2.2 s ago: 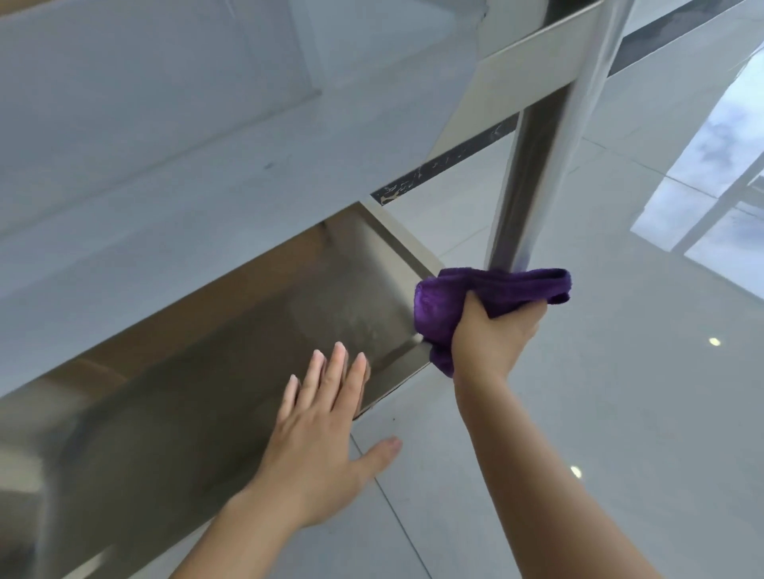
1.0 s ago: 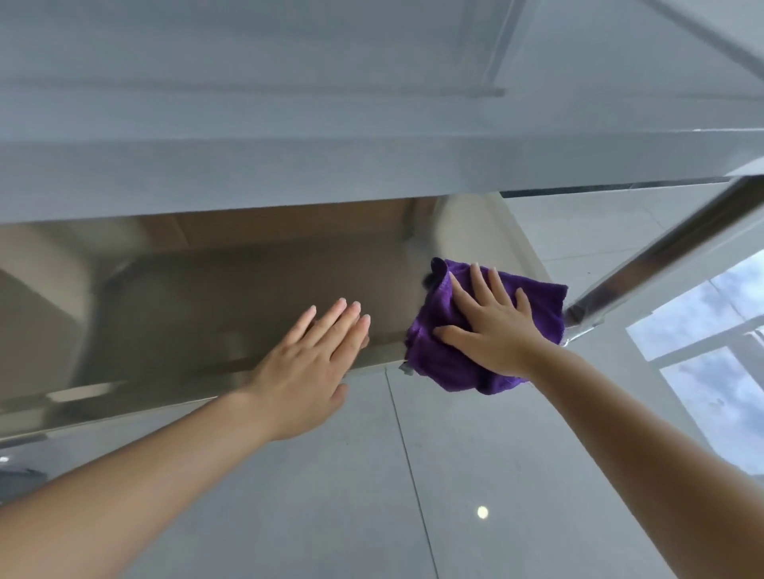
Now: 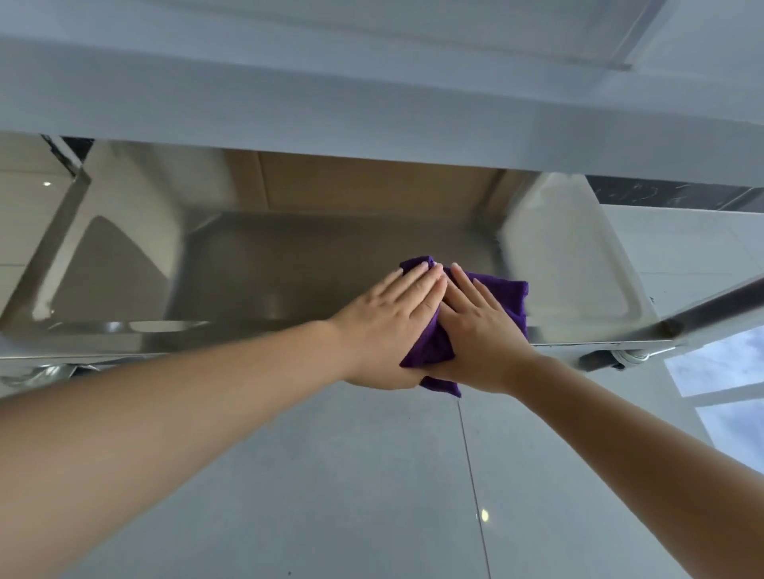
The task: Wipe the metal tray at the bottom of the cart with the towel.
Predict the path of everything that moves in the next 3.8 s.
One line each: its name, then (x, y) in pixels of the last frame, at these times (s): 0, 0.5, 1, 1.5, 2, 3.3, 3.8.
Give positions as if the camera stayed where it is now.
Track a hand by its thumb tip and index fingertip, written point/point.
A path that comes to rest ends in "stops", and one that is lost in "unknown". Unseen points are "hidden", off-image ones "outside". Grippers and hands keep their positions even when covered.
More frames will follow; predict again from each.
purple towel: (460, 322) (409, 323) (324, 317) (199, 320) (76, 317) (48, 233) (78, 188)
left hand: (438, 362)/(445, 265) (300, 349)/(287, 301) (270, 354)/(261, 260) (79, 390)/(76, 294) outside outside (6, 209)/(39, 197)
right hand: (409, 365)/(414, 273) (379, 371)/(379, 275) (286, 388)/(301, 295) (161, 365)/(167, 260) (21, 367)/(33, 259) (21, 234)/(57, 221) (33, 177)/(88, 184)

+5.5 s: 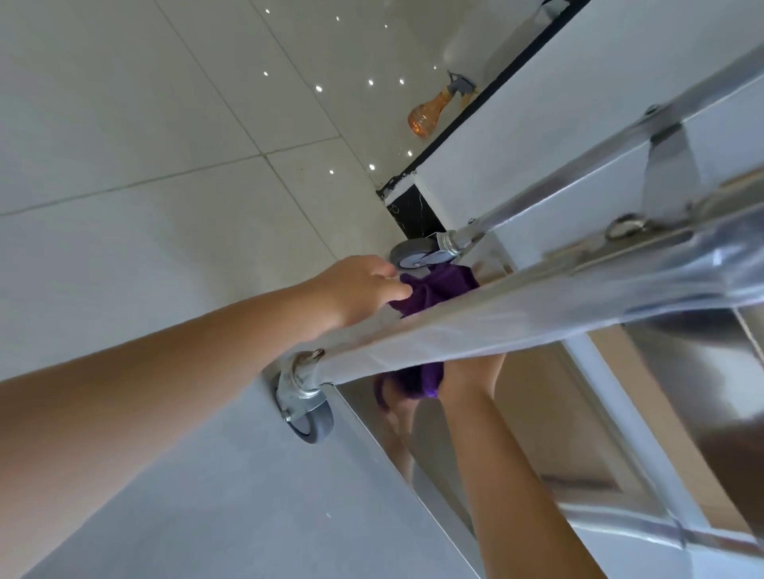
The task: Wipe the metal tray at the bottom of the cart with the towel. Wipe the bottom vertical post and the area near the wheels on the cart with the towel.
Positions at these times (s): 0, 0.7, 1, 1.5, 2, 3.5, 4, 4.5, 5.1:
purple towel: (430, 320) outside hidden hidden hidden hidden hidden hidden hidden
three-tier metal cart: (621, 406) (621, 406) (621, 406) (621, 406) (621, 406) (577, 333) (593, 340) (638, 400) (757, 528)
left hand: (413, 284)/(407, 268) (585, 363)/(512, 420) unknown
right hand: (455, 321)/(445, 306) (512, 531)/(504, 500) unknown

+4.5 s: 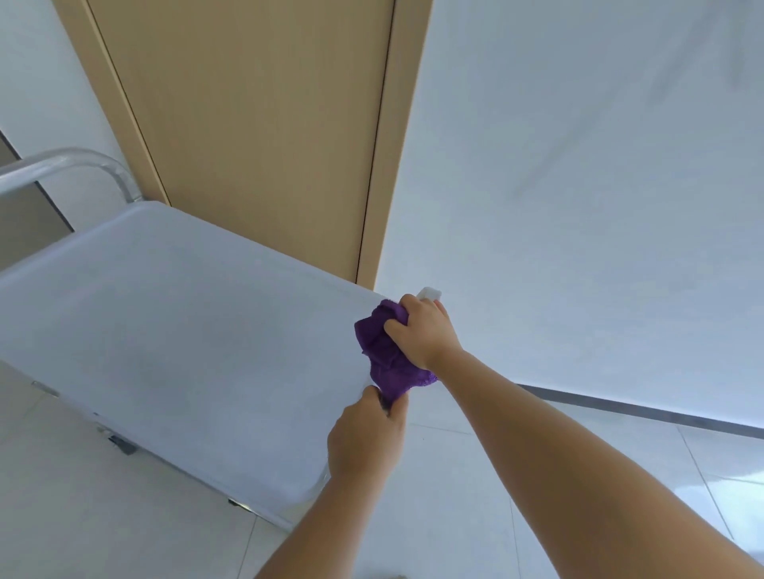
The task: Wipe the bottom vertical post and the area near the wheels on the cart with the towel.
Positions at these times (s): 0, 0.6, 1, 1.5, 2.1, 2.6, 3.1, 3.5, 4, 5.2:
purple towel: (392, 351) (385, 540) outside outside hidden hidden hidden outside outside (148, 372)
three-tier metal cart: (197, 352) (182, 449) (143, 529) outside outside outside outside (169, 562) (229, 488) (256, 324)
left hand: (400, 380)/(386, 409) outside outside outside unknown
right hand: (392, 322)/(404, 326) (391, 493)/(410, 499) outside outside unknown

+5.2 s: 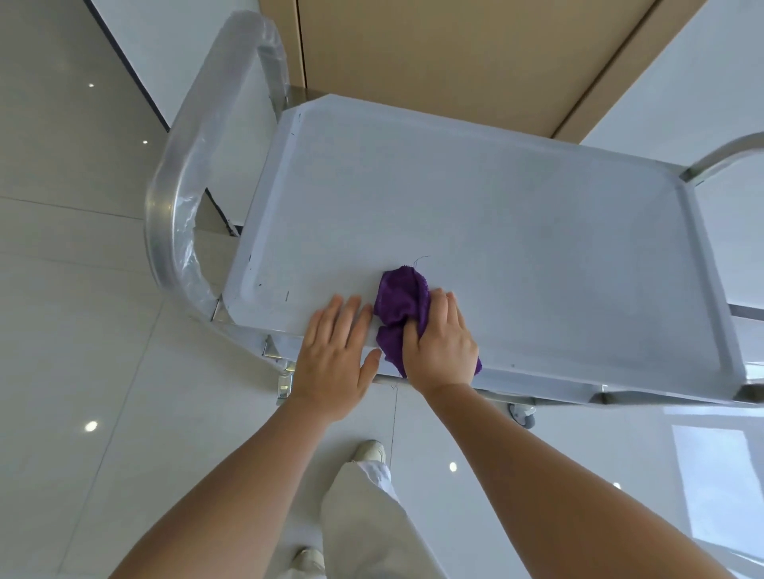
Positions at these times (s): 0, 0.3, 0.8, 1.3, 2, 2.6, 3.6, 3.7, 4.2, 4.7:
purple towel: (409, 321) (413, 278) (415, 273) (219, 171) (184, 107) (177, 158) (265, 233) (261, 247) (294, 259) (325, 273)
three-tier metal cart: (483, 251) (489, 217) (492, 214) (475, 208) stops
left hand: (378, 338)/(362, 308) (374, 297)/(365, 271) (385, 310)/(374, 271) (211, 158)/(221, 147) (179, 202)/(180, 173) (187, 279)/(183, 229) (198, 299)/(215, 264) (184, 297)/(220, 265) (234, 283)/(267, 243) (268, 320)/(289, 243)
right hand: (412, 313)/(421, 301) (411, 269)/(420, 258) (418, 262)/(427, 253) (231, 141)/(202, 128) (173, 114)/(200, 51) (172, 188)/(185, 125) (224, 252)/(267, 210) (248, 269)/(272, 231) (269, 286)/(277, 246) (310, 296)/(316, 250)

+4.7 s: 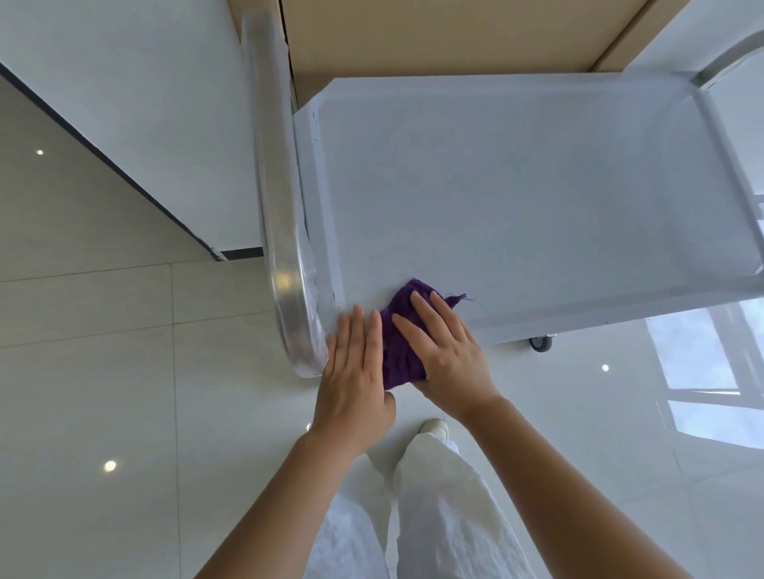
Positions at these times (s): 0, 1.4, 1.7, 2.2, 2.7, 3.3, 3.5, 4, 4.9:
purple towel: (413, 332) (572, 308) (586, 305) (606, 302) (655, 296) (660, 293) (689, 293) (721, 286) outside
left hand: (368, 396)/(369, 313) (503, 350)/(503, 279) (534, 341)/(516, 274) (572, 371)/(562, 287) (556, 366)/(552, 291) (642, 344)/(652, 280) (643, 343)/(651, 282) (663, 355)/(668, 286) outside
right hand: (400, 357)/(399, 313) (562, 338)/(569, 291) (575, 333)/(584, 288) (598, 331)/(607, 285) (642, 320)/(660, 274) (646, 318)/(663, 274) (672, 313)/(691, 268) (699, 305)/(729, 261) outside

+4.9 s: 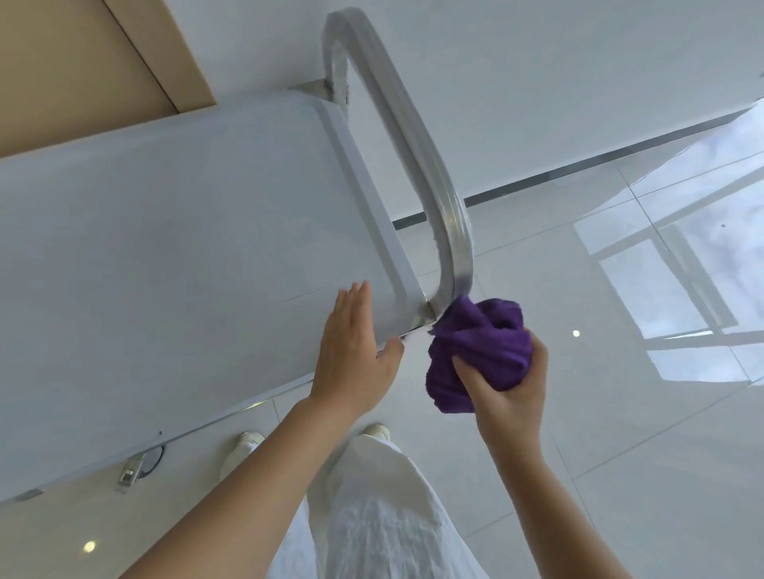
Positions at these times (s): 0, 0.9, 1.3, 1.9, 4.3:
purple towel: (476, 353) (459, 303) (458, 231) (391, 120) (418, 245)
left hand: (393, 328)/(364, 272) (427, 326)/(398, 267) (433, 287)/(408, 269) (398, 224)/(385, 216) (375, 209)/(363, 168)
right hand: (458, 362)/(506, 329) (428, 304)/(451, 269) (418, 220)/(458, 178) (358, 63)/(385, 42) (420, 247)/(422, 234)

